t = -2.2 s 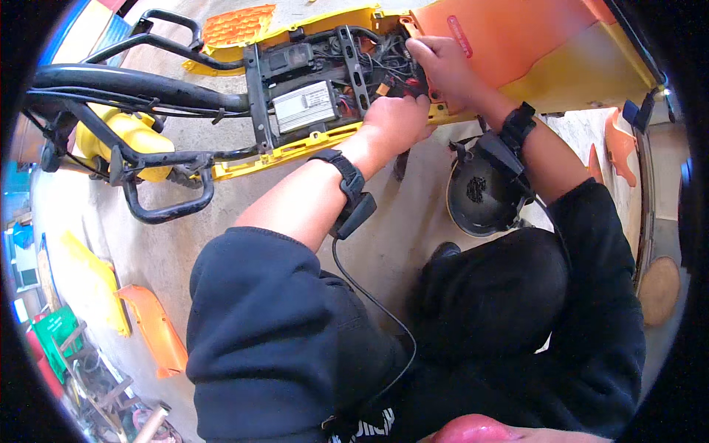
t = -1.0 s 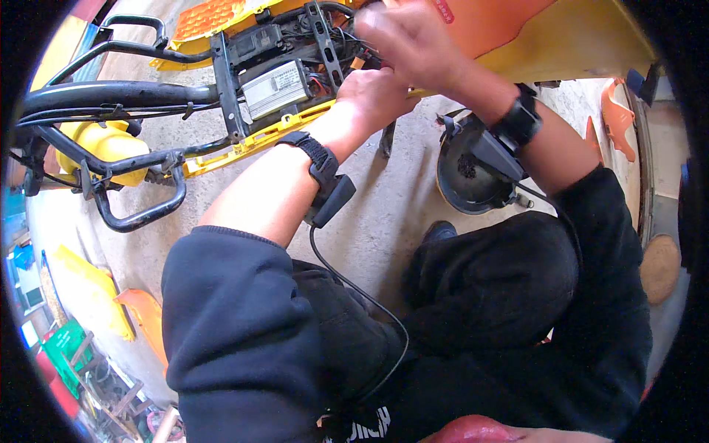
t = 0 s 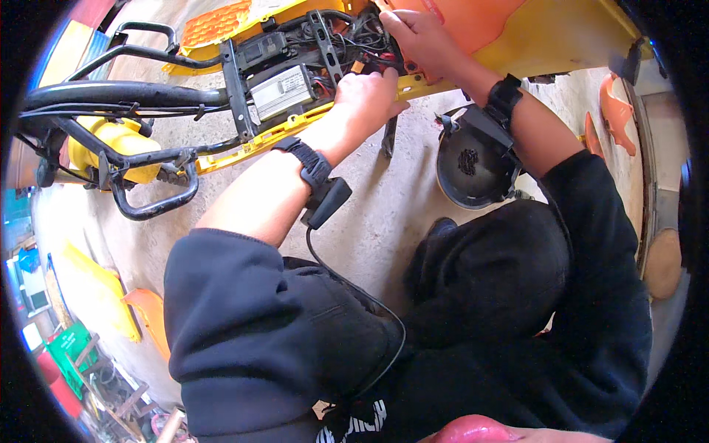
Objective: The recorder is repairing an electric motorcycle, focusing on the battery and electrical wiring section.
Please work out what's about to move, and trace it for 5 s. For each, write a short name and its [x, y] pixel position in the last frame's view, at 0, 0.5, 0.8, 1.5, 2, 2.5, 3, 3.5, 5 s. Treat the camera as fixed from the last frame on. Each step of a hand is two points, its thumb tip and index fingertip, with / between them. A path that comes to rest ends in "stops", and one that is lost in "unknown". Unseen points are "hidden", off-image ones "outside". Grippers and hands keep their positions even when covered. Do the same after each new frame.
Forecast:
right hand: [384, 17]/[392, 33] [390, 10]/[384, 19] [394, 8]/[387, 23] [410, 84]/[420, 86] [418, 76]/[428, 74] [427, 83]/[429, 76] [421, 86]/[426, 82] [418, 80]/[419, 77] [414, 84]/[418, 81]

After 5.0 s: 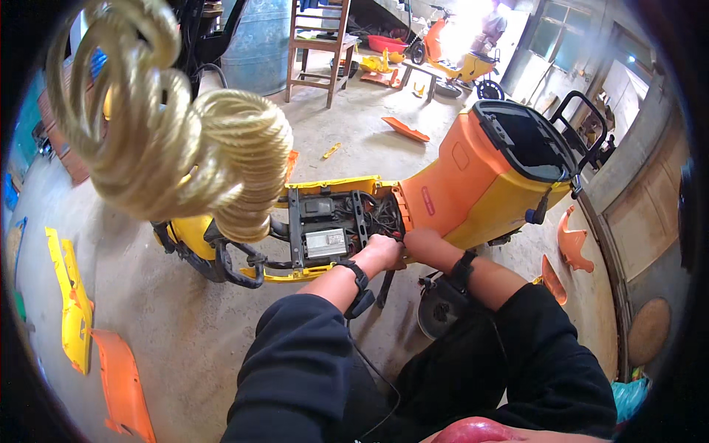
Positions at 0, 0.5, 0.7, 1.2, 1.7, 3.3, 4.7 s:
long yellow side trim panel: [328, 268] [331, 268] [332, 268] [328, 268] [327, 269] [322, 272] [354, 263]
left hand: [402, 265]/[395, 252] [403, 268]/[395, 252] [401, 265]/[394, 249] [403, 267]/[393, 252] [403, 268]/[393, 252] [401, 269]/[392, 255] [386, 237]/[373, 226]
right hand: [409, 251]/[412, 250] [413, 252]/[416, 251] [411, 253]/[412, 253] [414, 252]/[416, 251] [413, 252]/[414, 251] [410, 254]/[412, 252] [387, 227]/[393, 225]

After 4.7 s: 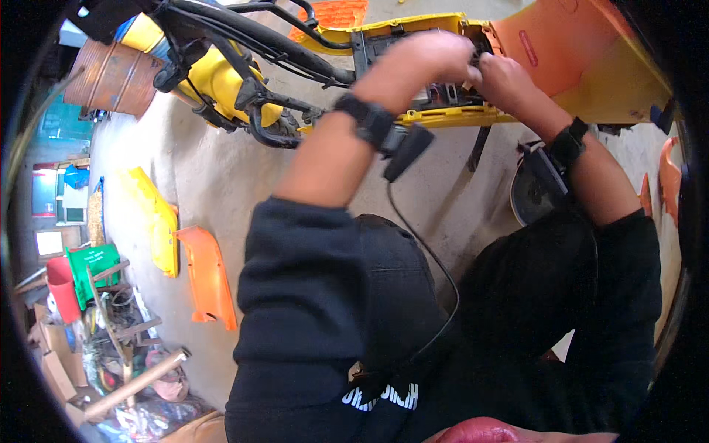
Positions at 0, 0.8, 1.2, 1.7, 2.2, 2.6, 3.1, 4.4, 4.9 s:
long yellow side trim panel: [434, 116] [396, 125] [408, 121] [405, 123] [408, 120] [411, 128] [410, 123] [406, 119] [400, 121]
left hand: [473, 86]/[457, 72] [327, 140]/[328, 138] [350, 123]/[338, 113] [346, 120]/[322, 109] [334, 114]/[304, 115] [337, 120]/[308, 117] [333, 120]/[308, 114] [320, 123]/[296, 114] [315, 120]/[299, 111]
right hand: [476, 76]/[484, 75] [415, 112]/[420, 105] [431, 104]/[439, 96] [426, 93]/[437, 86] [430, 97]/[442, 89] [427, 100]/[439, 94] [428, 97]/[439, 92] [386, 144]/[389, 129] [422, 129]/[428, 119]

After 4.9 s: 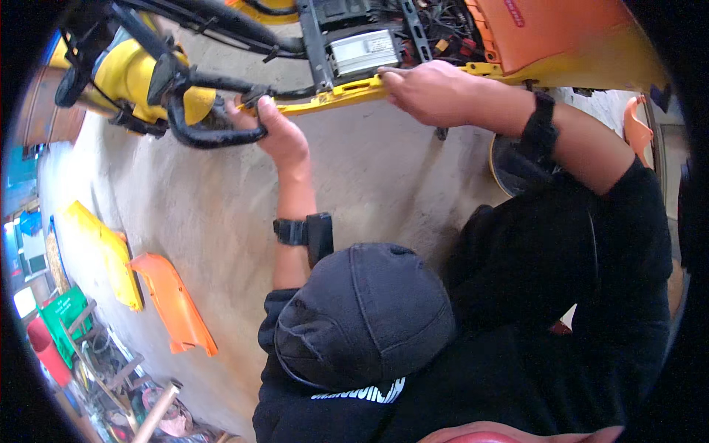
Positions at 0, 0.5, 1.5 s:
long yellow side trim panel: [363, 91] [382, 89] [367, 118]
left hand: [261, 102]/[239, 94] [257, 108]/[231, 102] [230, 137]/[221, 136]
right hand: [394, 99]/[400, 86] [393, 120]/[388, 104] [355, 122]/[354, 103]

